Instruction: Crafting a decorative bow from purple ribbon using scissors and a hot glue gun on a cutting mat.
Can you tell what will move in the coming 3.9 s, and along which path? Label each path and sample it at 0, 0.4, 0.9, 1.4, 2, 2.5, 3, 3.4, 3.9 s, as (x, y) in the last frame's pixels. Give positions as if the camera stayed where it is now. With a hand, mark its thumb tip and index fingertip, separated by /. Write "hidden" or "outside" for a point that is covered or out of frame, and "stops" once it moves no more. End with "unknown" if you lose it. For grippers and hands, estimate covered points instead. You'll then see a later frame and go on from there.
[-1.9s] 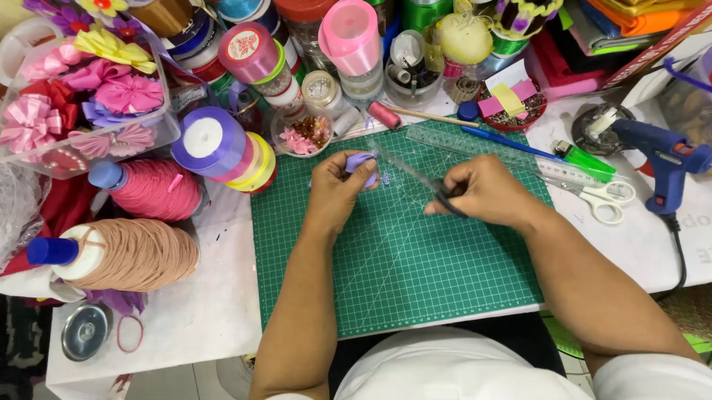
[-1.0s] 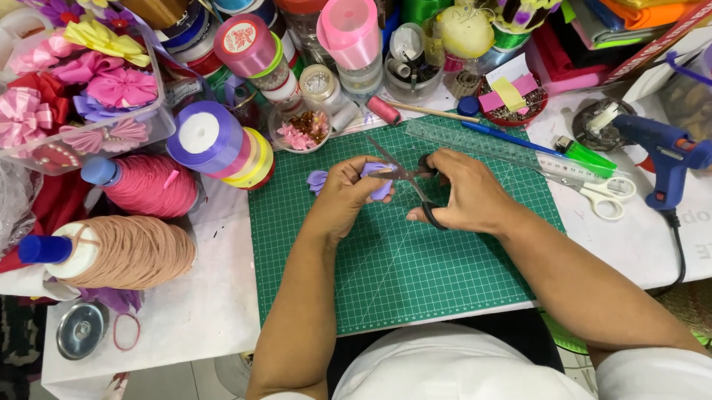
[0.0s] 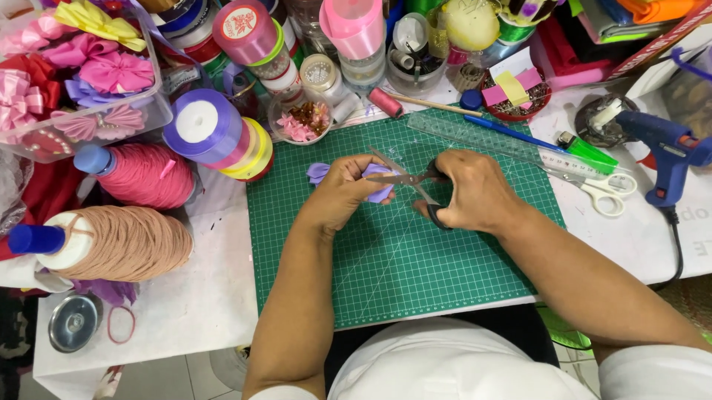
black-handled scissors: (411, 180) (408, 178) (409, 177) (415, 168) (417, 160) (416, 160) (431, 160) (419, 161) (416, 165)
folded purple ribbon piece: (379, 181) (376, 179) (373, 178) (373, 168) (365, 156) (367, 158) (375, 155) (383, 169) (384, 172)
left hand: (396, 179)/(395, 173) (391, 182)/(394, 172) (389, 180)/(392, 171) (388, 167)/(391, 158) (385, 157)/(384, 148) (383, 153)/(381, 157) (390, 148)/(391, 143) (392, 158)/(394, 152) (396, 163)/(398, 159)
right hand: (416, 206)/(438, 183) (414, 203)/(437, 179) (414, 197)/(442, 185) (412, 194)/(434, 180) (423, 182)/(450, 172) (418, 182)/(449, 178) (414, 187)/(431, 183) (421, 180)/(441, 160) (419, 184)/(439, 170)

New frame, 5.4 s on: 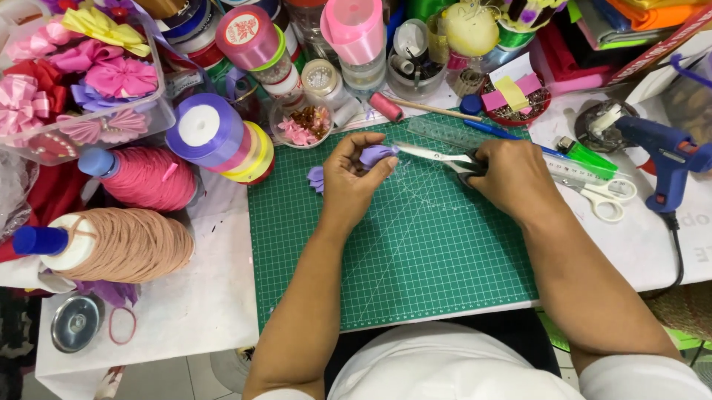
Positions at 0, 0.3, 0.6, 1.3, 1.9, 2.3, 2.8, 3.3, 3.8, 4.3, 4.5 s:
black-handled scissors: (441, 158) (439, 160) (434, 175) (426, 183) stops
folded purple ribbon piece: (376, 156) (380, 160) (399, 168) (410, 175) (268, 137) (292, 138) (361, 132) (374, 134) (378, 144) (374, 148) (373, 148)
folded purple ribbon piece: (317, 178) (317, 178) (317, 178) (317, 178) (317, 178) (333, 183) (413, 123) (423, 122) (424, 131) (417, 136) (414, 136)
left hand: (395, 160)/(381, 136) (400, 166)/(385, 134) (416, 175)/(410, 158) (427, 182)/(416, 155) (280, 132)/(262, 117) (312, 135)/(283, 112) (385, 133)/(346, 107) (399, 136)/(362, 110) (403, 146)/(364, 115) (399, 149)/(359, 115) (395, 151)/(353, 117)
right hand: (470, 181)/(479, 162) (471, 181)/(477, 153) (470, 199)/(470, 171) (431, 174)/(431, 173) (330, 169)/(315, 159) (337, 174)/(328, 163) (404, 133)/(408, 108) (413, 131)/(419, 113) (411, 140)/(421, 122) (405, 144)/(413, 124) (403, 145)/(411, 126)

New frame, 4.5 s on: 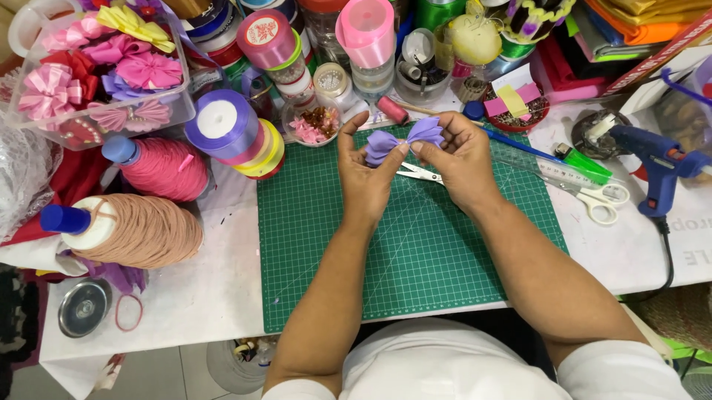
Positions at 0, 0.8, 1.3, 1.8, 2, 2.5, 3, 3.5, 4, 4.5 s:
folded purple ribbon piece: (425, 132) (428, 135) (429, 133) (429, 135) (428, 134) (428, 135) (428, 135) (432, 135) (420, 156) (417, 136)
left hand: (404, 149)/(365, 116) (403, 144)/(395, 131) (357, 135)/(393, 121) (357, 136)/(393, 120) (355, 135)/(394, 121) (396, 143)/(383, 111) (409, 147)/(366, 114) (408, 147)/(360, 112) (411, 150)/(357, 103) (398, 145)/(352, 107)
right hand: (412, 144)/(420, 126) (413, 146)/(425, 120) (415, 144)/(425, 117) (414, 145)/(425, 119) (414, 146)/(425, 119) (413, 145)/(425, 118) (412, 144)/(424, 119) (411, 145)/(419, 129) (416, 166)/(409, 158) (409, 145)/(412, 141)

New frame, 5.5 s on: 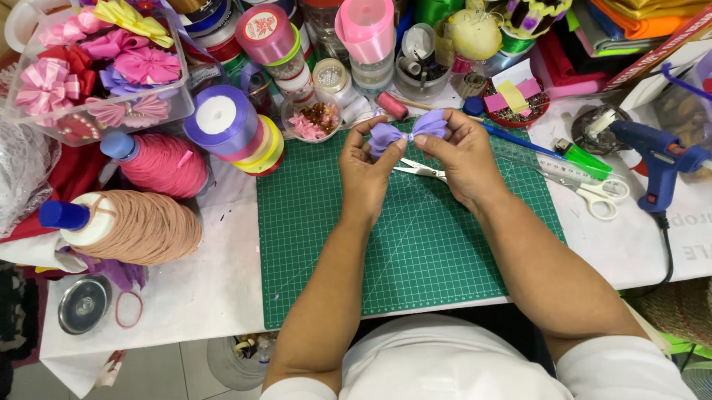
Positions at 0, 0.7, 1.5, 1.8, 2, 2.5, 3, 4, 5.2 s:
folded purple ribbon piece: (385, 138) (385, 139) (382, 141) (383, 139) (382, 140) (384, 141) (386, 137) (386, 142) (427, 315)
folded purple ribbon piece: (431, 126) (429, 127) (426, 130) (428, 130) (426, 130) (428, 133) (429, 131) (432, 133) (476, 302)
left hand: (404, 141)/(385, 118) (406, 144)/(383, 115) (404, 145)/(372, 110) (407, 144)/(368, 106) (405, 144)/(360, 108) (405, 146)/(372, 115) (396, 139)/(386, 118) (407, 148)/(359, 107) (426, 313)/(415, 344)
right hand: (414, 139)/(423, 121) (412, 140)/(422, 121) (408, 141)/(419, 126) (409, 143)/(418, 127) (407, 144)/(413, 130) (408, 144)/(414, 128) (408, 142)/(416, 125) (412, 144)/(423, 120) (469, 301)/(467, 298)

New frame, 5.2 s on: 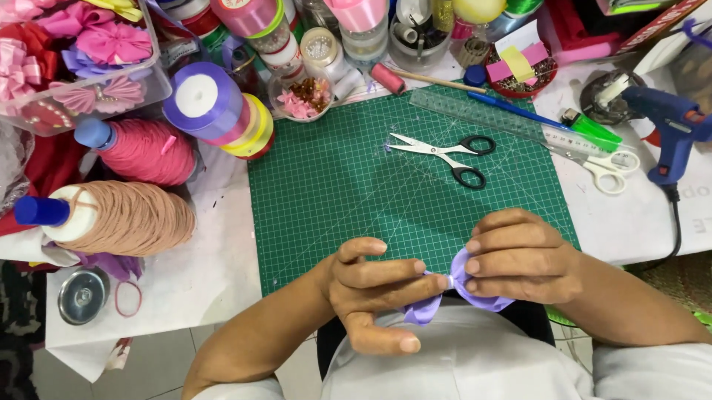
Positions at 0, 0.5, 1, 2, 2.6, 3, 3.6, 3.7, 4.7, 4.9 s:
folded purple ribbon piece: (424, 304) (419, 260) (392, 132) (377, 136) (388, 141) stops
folded purple ribbon piece: (476, 287) (485, 262) (451, 124) (420, 131) (430, 134) stops
left hand: (424, 301)/(411, 336) (437, 263)/(419, 259) (425, 145)/(381, 91) (399, 138)/(348, 99) (408, 145)/(361, 105) (385, 130)/(397, 117) (393, 136)/(401, 117) (401, 145)/(400, 118) (410, 148)/(363, 105) (411, 149)/(362, 107)
right hand: (469, 285)/(467, 283) (461, 250)/(458, 254) (428, 138)/(437, 127) (436, 123)/(429, 111) (414, 145)/(417, 129) (415, 143)/(419, 124) (415, 146)/(418, 127) stops

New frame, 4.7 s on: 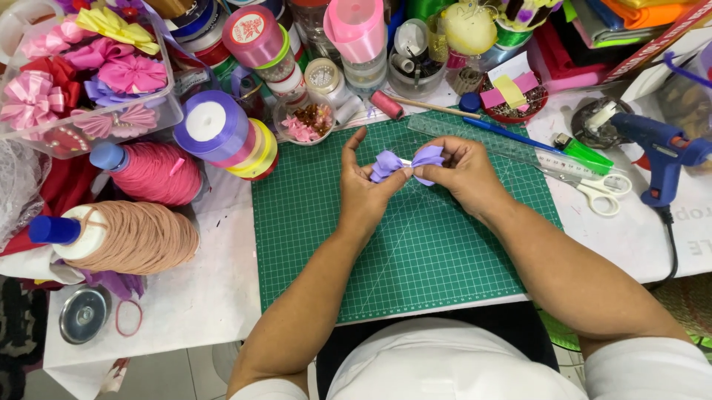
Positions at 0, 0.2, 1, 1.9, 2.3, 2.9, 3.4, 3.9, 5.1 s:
folded purple ribbon piece: (386, 166) (386, 166) (356, 151) (390, 169) (406, 186) (382, 164) (385, 165) (384, 163) (389, 167)
folded purple ribbon piece: (427, 161) (427, 161) (400, 144) (434, 179) (444, 206) (425, 158) (428, 159) (427, 160) (431, 154)
left hand: (408, 173)/(363, 131) (409, 173)/(362, 133) (382, 154)/(324, 110) (412, 184)/(374, 126) (423, 203)/(400, 143) (407, 171)/(365, 134) (409, 171)/(383, 143) (405, 166)/(394, 151) (404, 171)/(400, 157)
right hand: (412, 173)/(414, 153) (413, 174)/(414, 152) (431, 152)/(428, 136) (436, 142)/(425, 134) (417, 181)/(412, 158) (413, 167)/(415, 139) (414, 171)/(415, 147) (412, 171)/(414, 149) (416, 163)/(418, 142)

